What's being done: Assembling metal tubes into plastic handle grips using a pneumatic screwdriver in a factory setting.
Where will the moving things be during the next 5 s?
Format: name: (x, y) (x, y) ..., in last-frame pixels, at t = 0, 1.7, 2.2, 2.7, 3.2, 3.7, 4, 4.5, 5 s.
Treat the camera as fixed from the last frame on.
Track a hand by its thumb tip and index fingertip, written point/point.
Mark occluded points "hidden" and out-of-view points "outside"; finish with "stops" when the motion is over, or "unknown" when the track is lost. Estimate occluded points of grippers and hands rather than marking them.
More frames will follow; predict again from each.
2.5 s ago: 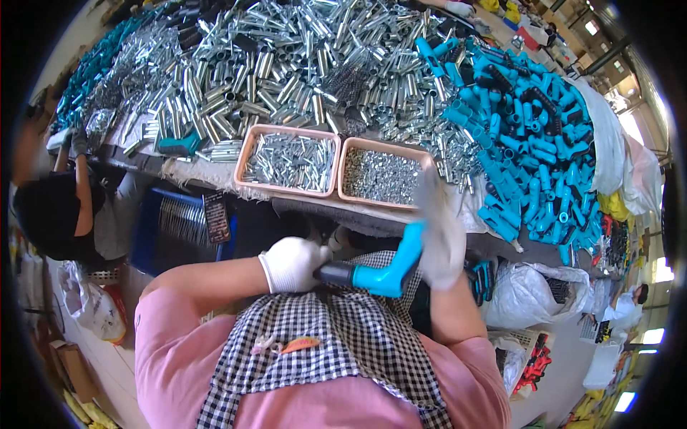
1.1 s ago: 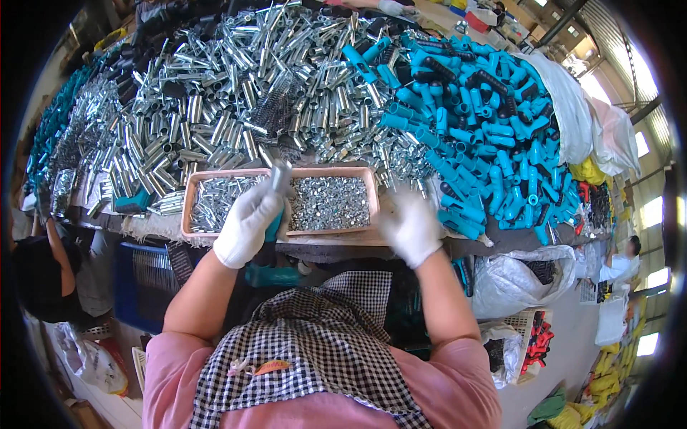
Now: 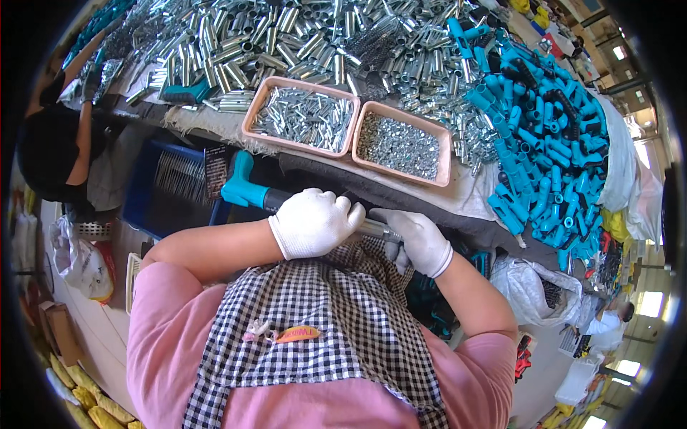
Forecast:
teal and black pistol-grip tool assembly: (288, 205) (341, 247) (299, 247) (315, 241) (284, 211) (281, 211) (294, 247) (272, 209) (275, 202)
left hand: (353, 239)/(347, 214) (344, 258)/(334, 252) (339, 253)/(324, 250) (333, 252)/(322, 241) (334, 244)/(332, 225) (331, 253)/(325, 236) (337, 255)/(324, 248) (326, 246)/(322, 228) (329, 239)/(323, 221)
right hand: (389, 215)/(374, 218) (366, 259)/(375, 248) (361, 262)/(374, 245) (360, 252)/(369, 244) (367, 244)/(377, 265) (359, 259)/(370, 269) (354, 264)/(373, 243) (358, 250)/(369, 263) (360, 230)/(374, 254)

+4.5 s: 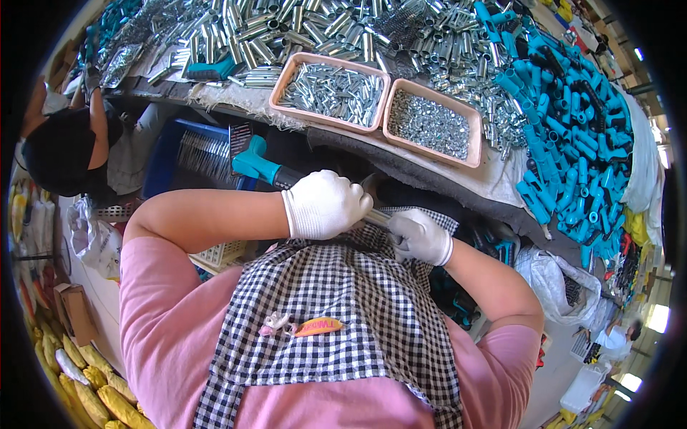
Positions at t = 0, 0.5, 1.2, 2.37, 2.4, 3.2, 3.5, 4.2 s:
teal and black pistol-grip tool assembly: (298, 183) (301, 176) (327, 141) hidden hidden hidden hidden (514, 281)
left hand: (353, 222)/(350, 203) (357, 215)/(352, 196) (293, 100)/(314, 111) (361, 179)/(366, 179) (363, 186)/(366, 184) (353, 192)/(358, 190) (345, 157)/(357, 165) (421, 233)/(415, 227)
right hand: (386, 227)/(397, 242) (389, 207)/(402, 232) (391, 223)/(401, 162) (356, 157)/(352, 158) (353, 159)/(350, 159) (344, 185)/(341, 178) (339, 185)/(339, 184) (513, 308)/(523, 292)

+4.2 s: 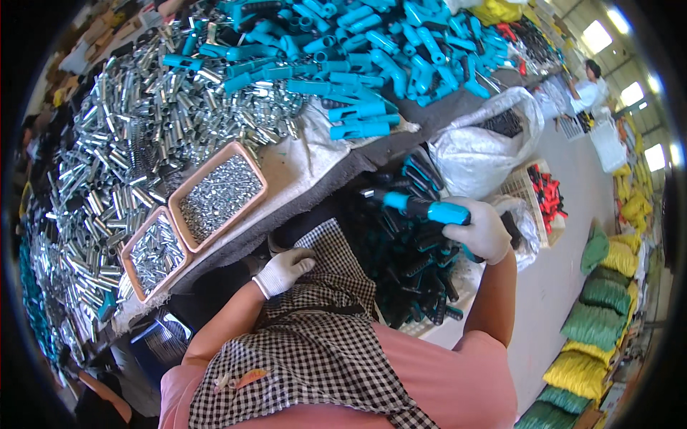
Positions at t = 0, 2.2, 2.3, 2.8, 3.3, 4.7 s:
silver metal tube: hidden (246, 215) (245, 231) (229, 264) (240, 237) (225, 303)
silver metal plunger rod: hidden (170, 159) (208, 202) hidden hidden hidden
left hand: (310, 261)/(310, 255) (188, 176)/(189, 168) (219, 224)/(212, 209) (173, 164)/(159, 166) (142, 158)/(150, 149) (233, 322)/(220, 301)
right hand: (445, 229)/(442, 204) (236, 226)/(239, 225) (237, 246)/(235, 235) (225, 287)/(221, 264) (230, 266)/(235, 233) (230, 301)/(195, 289)

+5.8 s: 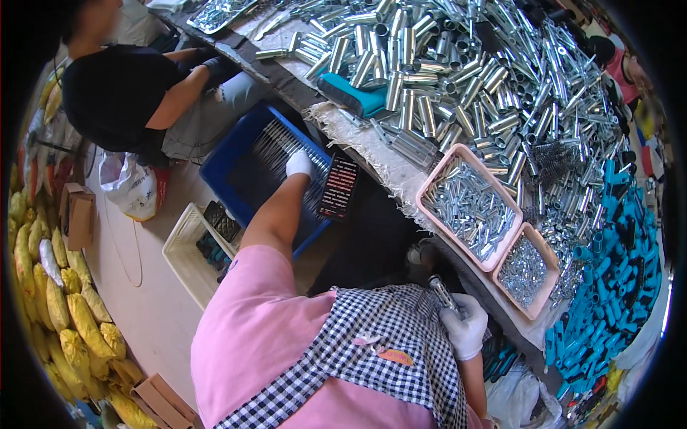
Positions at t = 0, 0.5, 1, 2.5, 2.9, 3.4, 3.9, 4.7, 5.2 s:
silver metal tube: (445, 296) (443, 302) (441, 300) (488, 336) (491, 335) (498, 342) (507, 342) (512, 365) (484, 353)
thin metal pin rod: hidden hidden (298, 177) (491, 305) (492, 306) (499, 315) hidden hidden hidden
teal slotted plastic sleeve: hidden hidden hidden hidden hidden hidden hidden (553, 330) (492, 347)
left hand: (304, 159)/(305, 159) (305, 152)/(306, 154) (300, 161)/(303, 161) (502, 273)/(495, 270) (499, 284)/(493, 295) (509, 303)/(503, 309) (522, 321)/(509, 317) (557, 324)/(559, 313) (501, 354)/(486, 325)
right hand: (446, 313)/(450, 299) (442, 318)/(449, 304) (436, 316)/(443, 302) (481, 343)/(496, 341) (483, 342)/(499, 339) (488, 346)/(505, 345) (497, 345)/(512, 344) (500, 371)/(514, 370) (467, 354)/(489, 343)

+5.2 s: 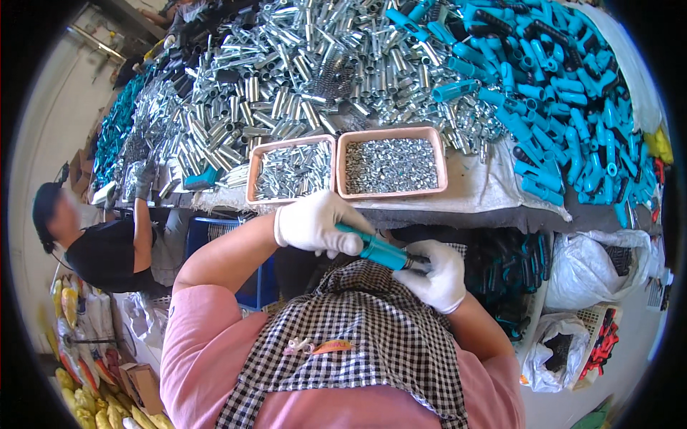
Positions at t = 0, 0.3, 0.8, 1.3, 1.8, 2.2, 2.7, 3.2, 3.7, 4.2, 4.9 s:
silver metal tube: (416, 263) (389, 263) hidden hidden hidden hidden hidden hidden hidden hidden (417, 260)
teal slotted plastic sleeve: (376, 250) (353, 254) (351, 249) (357, 226) (365, 239) (371, 258) (365, 263) (392, 227) (401, 212) (398, 215) (392, 250)
left hand: (368, 247)/(365, 236) (343, 226)/(343, 243) (344, 229)/(341, 240) (312, 167)/(319, 157) (350, 230)/(343, 226) (356, 265)/(349, 254) (355, 276)/(345, 252) (383, 194)/(399, 165) (370, 160)/(371, 156) (373, 197)/(378, 188) (373, 249)/(386, 231)
right hand: (396, 276)/(410, 250) (366, 279)/(373, 249) (346, 265)/(349, 233) (359, 244)/(369, 226) (357, 251)/(368, 229) (361, 271)/(366, 247) (366, 280)/(369, 255) (407, 260)/(413, 231) (417, 246)/(423, 216) (411, 246)/(418, 215) (400, 280)/(398, 245)

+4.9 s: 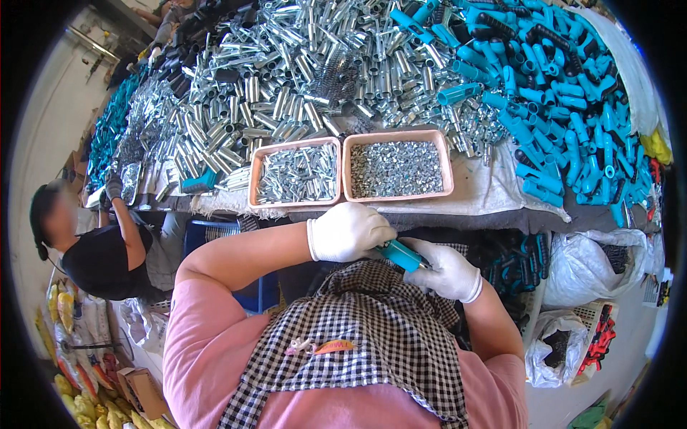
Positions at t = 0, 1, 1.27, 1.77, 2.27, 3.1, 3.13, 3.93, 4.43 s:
silver metal tube: (423, 263) (439, 256) (433, 261) (412, 273) (407, 264) (398, 247) (398, 247) (353, 289) hidden
teal slotted plastic sleeve: (398, 254) (422, 201) (411, 207) (395, 236) (381, 248) (377, 186) (378, 188) (344, 256) (343, 267)
black grip sleeve: (227, 75) (227, 75) (227, 75) (227, 75) (227, 75) (230, 65) (228, 64) (326, 221) (349, 229)
left hand: (379, 254)/(393, 236) (377, 159)/(375, 155) (392, 177)/(389, 172) (379, 244)/(384, 216) (358, 263)/(356, 242) (238, 69)/(232, 56) (240, 69)/(235, 57) (312, 185)/(346, 192) (356, 239)/(370, 237)
right hand: (407, 284)/(403, 248) (434, 227)/(424, 201) (426, 231)/(411, 206) (402, 263)/(390, 223) (390, 271)/(383, 237) (401, 204)/(379, 191) (400, 205)/(377, 193) (339, 261)/(331, 262) (353, 93)/(363, 78)

